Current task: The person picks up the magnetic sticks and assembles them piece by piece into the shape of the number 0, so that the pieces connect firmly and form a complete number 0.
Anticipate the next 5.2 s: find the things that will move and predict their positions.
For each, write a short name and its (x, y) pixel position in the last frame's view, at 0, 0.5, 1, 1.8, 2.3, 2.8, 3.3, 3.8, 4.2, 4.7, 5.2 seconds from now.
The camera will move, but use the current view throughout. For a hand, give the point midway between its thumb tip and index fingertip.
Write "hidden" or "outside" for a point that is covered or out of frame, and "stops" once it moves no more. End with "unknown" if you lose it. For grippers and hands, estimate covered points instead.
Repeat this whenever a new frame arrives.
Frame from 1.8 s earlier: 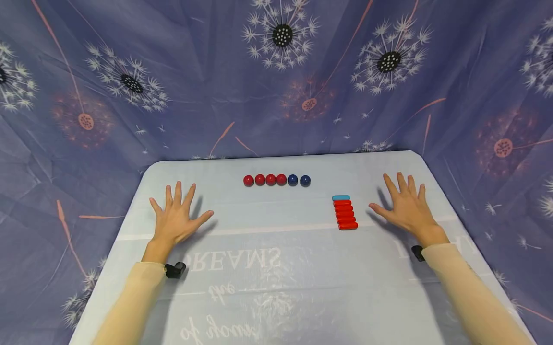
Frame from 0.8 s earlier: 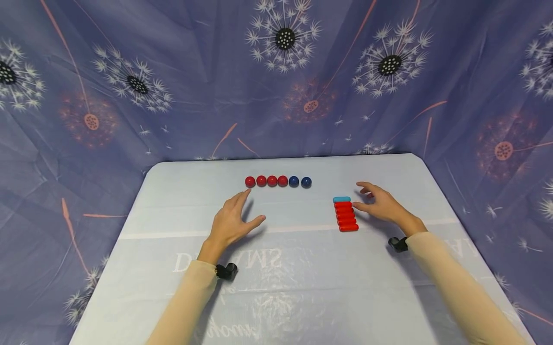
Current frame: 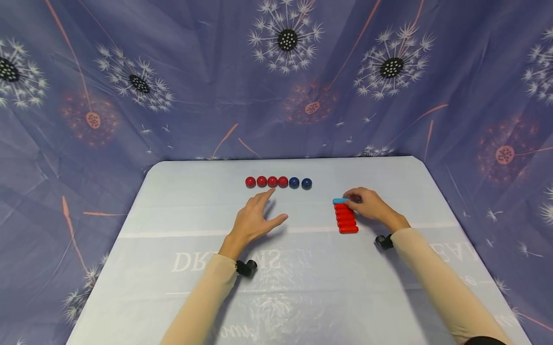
light blue magnetic stick: (341, 201) (341, 200) (341, 198) (324, 194) (308, 196) (291, 199) (282, 205) (278, 209) stops
left hand: (281, 203) (281, 202) (285, 202) (293, 202) (296, 197) (288, 200) (277, 205) stops
right hand: (347, 201) (348, 200) (347, 197) (329, 194) (313, 195) (297, 199) (287, 206) (283, 209) (284, 210) (286, 209) (295, 196)

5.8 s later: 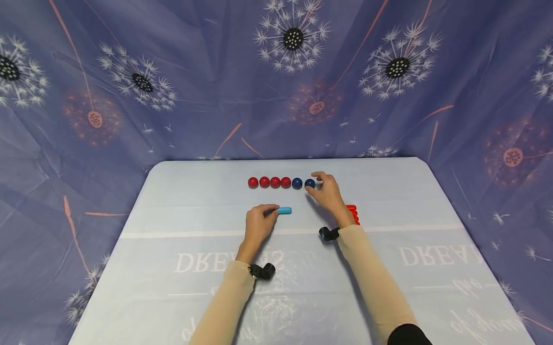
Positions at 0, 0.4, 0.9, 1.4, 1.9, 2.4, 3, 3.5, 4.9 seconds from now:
dark blue magnetic ball: (309, 184) (309, 184) (310, 184) (309, 190) (304, 196) (301, 205) (299, 205) stops
right hand: (310, 182) (312, 182) (311, 184) (311, 190) (306, 197) (302, 205) (300, 207) stops

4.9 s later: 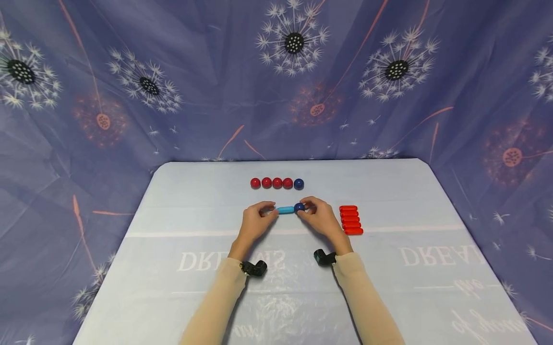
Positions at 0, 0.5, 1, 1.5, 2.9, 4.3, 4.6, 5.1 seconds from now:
red magnetic ball: (255, 183) (255, 183) (255, 183) (255, 183) (260, 198) (266, 206) (269, 206) (271, 207)
left hand: (276, 208) (257, 188) (251, 181) (254, 182) (259, 198) (266, 206) (269, 207) (271, 207)

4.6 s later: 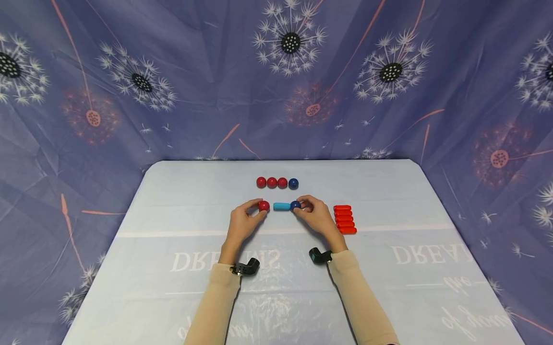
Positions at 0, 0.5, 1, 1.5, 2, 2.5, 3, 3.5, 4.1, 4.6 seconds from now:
right hand: (296, 206) (296, 207) (295, 206) (296, 207) (296, 207) (297, 207) (317, 202) (346, 204) stops

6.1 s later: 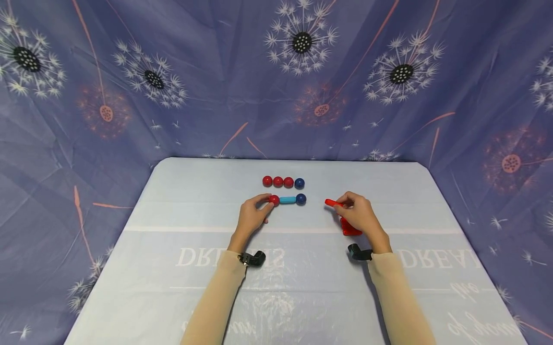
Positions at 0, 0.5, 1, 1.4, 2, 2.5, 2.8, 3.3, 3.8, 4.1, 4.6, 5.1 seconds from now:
red magnetic stick: (334, 203) (316, 207) (300, 210) (292, 212) (284, 206) (283, 206) (283, 207) (279, 208) stops
right hand: (338, 207) (320, 211) (304, 214) (295, 214) (288, 210) (289, 210) (287, 213) (281, 214) (278, 214) (282, 206) (298, 185) (301, 181)

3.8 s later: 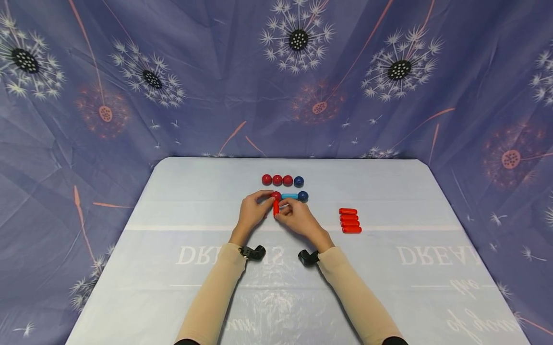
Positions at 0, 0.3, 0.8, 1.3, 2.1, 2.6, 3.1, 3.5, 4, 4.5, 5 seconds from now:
dark blue magnetic ball: (299, 181) (299, 181) (299, 181) (298, 181) (300, 182) (299, 181) (290, 195) (285, 205) (279, 218) (277, 221) (276, 222)
right hand: (277, 212) (281, 205) (297, 184) (300, 179) (301, 181) (301, 181) (291, 195) (286, 206) (280, 220) stops

